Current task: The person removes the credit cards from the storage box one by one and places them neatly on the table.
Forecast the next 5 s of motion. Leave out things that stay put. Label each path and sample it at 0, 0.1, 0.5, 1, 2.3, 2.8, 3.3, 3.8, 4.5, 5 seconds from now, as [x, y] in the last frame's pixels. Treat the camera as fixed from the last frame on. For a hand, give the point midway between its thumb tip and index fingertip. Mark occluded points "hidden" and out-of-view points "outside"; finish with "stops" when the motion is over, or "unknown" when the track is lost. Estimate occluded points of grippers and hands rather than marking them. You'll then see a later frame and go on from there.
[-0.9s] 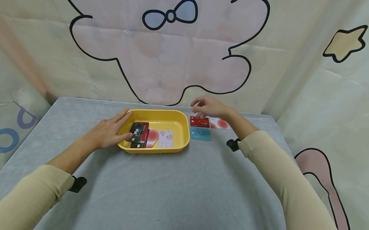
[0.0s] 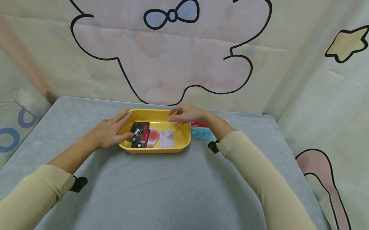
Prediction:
pale pink floral card: [167, 139] [167, 139] [167, 139] [167, 139] [167, 139] [167, 139] [168, 139] [168, 138] [170, 135] [176, 125]
right hand: [171, 119] [169, 120] [167, 124] [166, 125] [163, 130] [163, 131] [165, 130] [165, 131] [167, 126] [177, 116]

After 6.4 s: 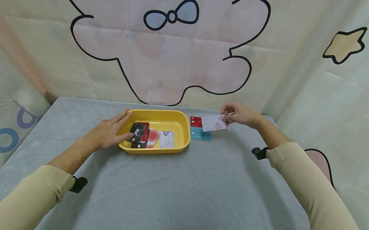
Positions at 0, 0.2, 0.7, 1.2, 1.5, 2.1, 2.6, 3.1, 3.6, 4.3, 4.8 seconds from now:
pale pink floral card: [214, 123] [219, 126] [223, 133] [223, 135] stops
right hand: [224, 119] [229, 122] [234, 129] [232, 132] [231, 132] [232, 129] [217, 115] [193, 116] [181, 121] [172, 124] [169, 126]

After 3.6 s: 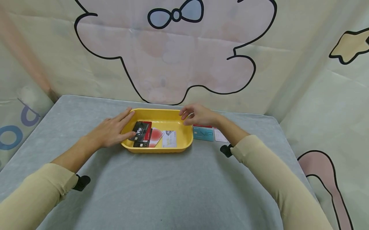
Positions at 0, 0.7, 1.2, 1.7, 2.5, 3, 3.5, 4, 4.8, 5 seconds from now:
white VIP card: [169, 139] [169, 139] [169, 139] [169, 139] [169, 139] [170, 140] [172, 140] [173, 141] [177, 146] [177, 145]
right hand: [184, 121] [175, 124] [172, 126] [167, 128] [166, 133] [167, 132] [167, 132] [167, 135] [171, 147] [171, 147]

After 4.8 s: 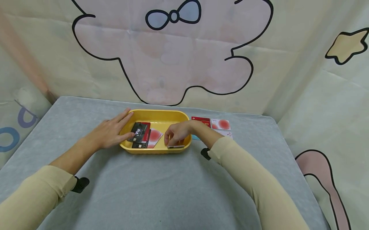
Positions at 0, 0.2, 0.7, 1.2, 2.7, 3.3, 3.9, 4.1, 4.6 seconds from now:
white VIP card: [176, 146] [176, 146] [177, 145] [178, 147] [186, 141] [195, 140] [211, 142] [210, 144] [205, 146]
right hand: [169, 147] [170, 148] [171, 148] [173, 149] [187, 131] [202, 135] [219, 139] [218, 141] [213, 143]

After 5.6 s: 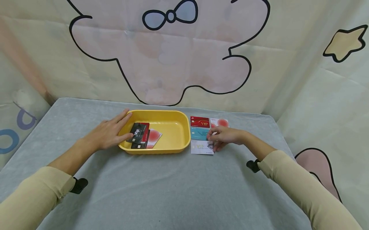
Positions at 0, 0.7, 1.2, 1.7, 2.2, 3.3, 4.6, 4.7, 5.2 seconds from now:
black VIP card: [137, 133] [137, 133] [137, 133] [137, 133] [137, 133] [137, 133] [135, 139] [136, 139] [139, 140]
right hand: [211, 141] [213, 141] [210, 132] [190, 117] [168, 120] [145, 125] [137, 129] [136, 129] [136, 132]

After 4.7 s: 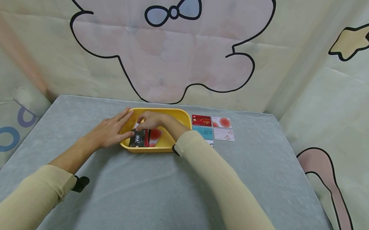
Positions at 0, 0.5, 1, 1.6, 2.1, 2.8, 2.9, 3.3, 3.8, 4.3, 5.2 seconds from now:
black VIP card: [137, 137] [140, 139] [140, 139] [144, 137] [147, 136] [164, 129] [169, 128] [178, 123] [192, 124] [201, 125] [220, 134]
right hand: [138, 127] [137, 130] [138, 130] [146, 129] [151, 130] [166, 120] [170, 119] [182, 116] [199, 117] [211, 120] [231, 131]

